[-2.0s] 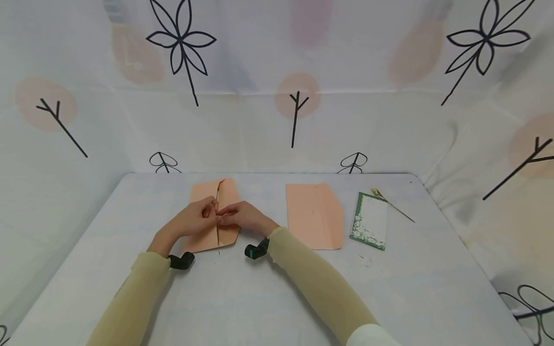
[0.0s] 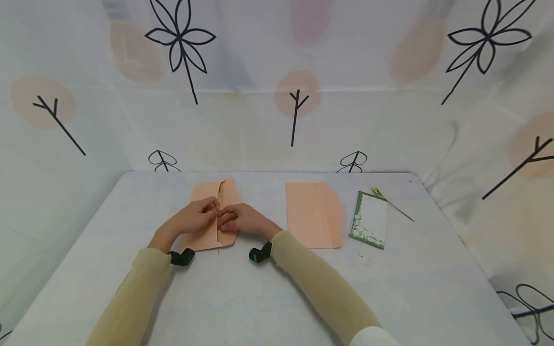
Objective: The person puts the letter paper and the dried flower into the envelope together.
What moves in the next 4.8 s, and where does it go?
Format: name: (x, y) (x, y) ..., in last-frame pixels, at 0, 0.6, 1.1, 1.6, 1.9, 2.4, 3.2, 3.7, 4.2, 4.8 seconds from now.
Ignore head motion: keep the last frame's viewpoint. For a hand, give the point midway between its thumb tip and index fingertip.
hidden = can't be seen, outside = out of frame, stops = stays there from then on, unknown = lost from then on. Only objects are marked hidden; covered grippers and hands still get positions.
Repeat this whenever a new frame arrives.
left hand: (223, 212) (226, 216) (229, 221) stops
right hand: (226, 223) (229, 227) (229, 226) (233, 225) (239, 225) (254, 223) (301, 219) (336, 214) (352, 221) (343, 233)

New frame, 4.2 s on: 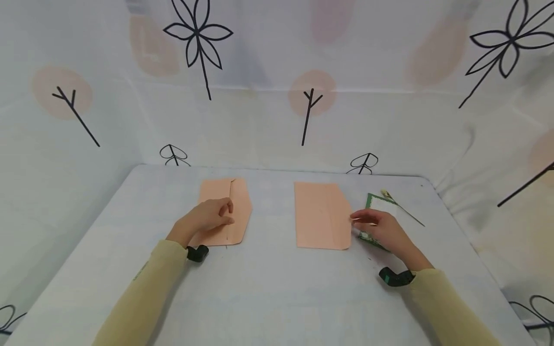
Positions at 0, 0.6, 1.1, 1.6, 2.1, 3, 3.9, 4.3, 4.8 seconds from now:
left hand: (238, 218) (240, 216) (256, 213) (297, 218) (322, 218) (337, 222) stops
right hand: (361, 222) (352, 234) stops

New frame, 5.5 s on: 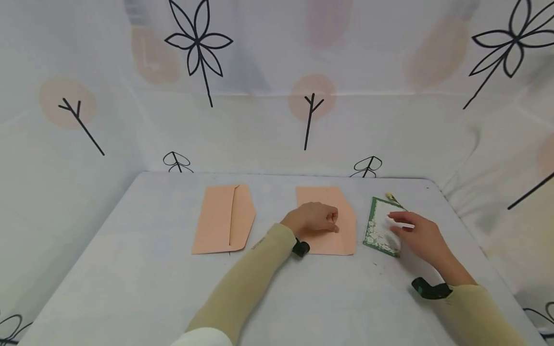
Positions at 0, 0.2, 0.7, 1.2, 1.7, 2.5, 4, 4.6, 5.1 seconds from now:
green-bordered letter paper: (384, 226) (384, 226) (384, 226) (384, 227) (381, 228) (382, 227) (386, 215) (372, 213) (359, 218)
right hand: (398, 223) (408, 224) (404, 228) (401, 224) (397, 224) (399, 228) (411, 218) (396, 217) (383, 221)

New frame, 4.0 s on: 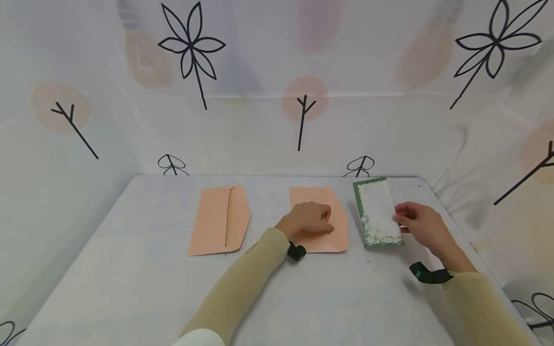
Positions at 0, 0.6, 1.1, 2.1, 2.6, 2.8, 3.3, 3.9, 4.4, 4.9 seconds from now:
green-bordered letter paper: (377, 212) (365, 211) (352, 216) (346, 219) (343, 218) (339, 220) (334, 220) stops
right hand: (402, 215) (388, 214) (376, 218) (368, 220) (362, 216) (359, 218) (349, 219) (345, 221) stops

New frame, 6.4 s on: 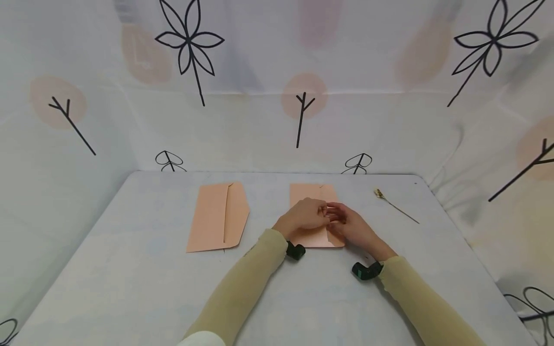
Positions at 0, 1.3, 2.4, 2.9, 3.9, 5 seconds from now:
right hand: (336, 215) (370, 211) (413, 211) (412, 210) (413, 216) (418, 214)

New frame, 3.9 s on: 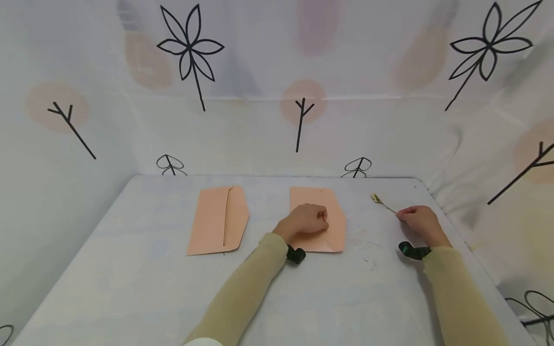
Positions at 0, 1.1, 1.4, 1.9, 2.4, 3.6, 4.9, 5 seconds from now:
dried flower with stem: (394, 211) (400, 211) (400, 211) (403, 209) (401, 205) (365, 217) (334, 222) (332, 222)
right hand: (410, 218) (416, 216) (414, 215) (418, 213) (414, 208) (374, 222) (343, 225) (341, 224)

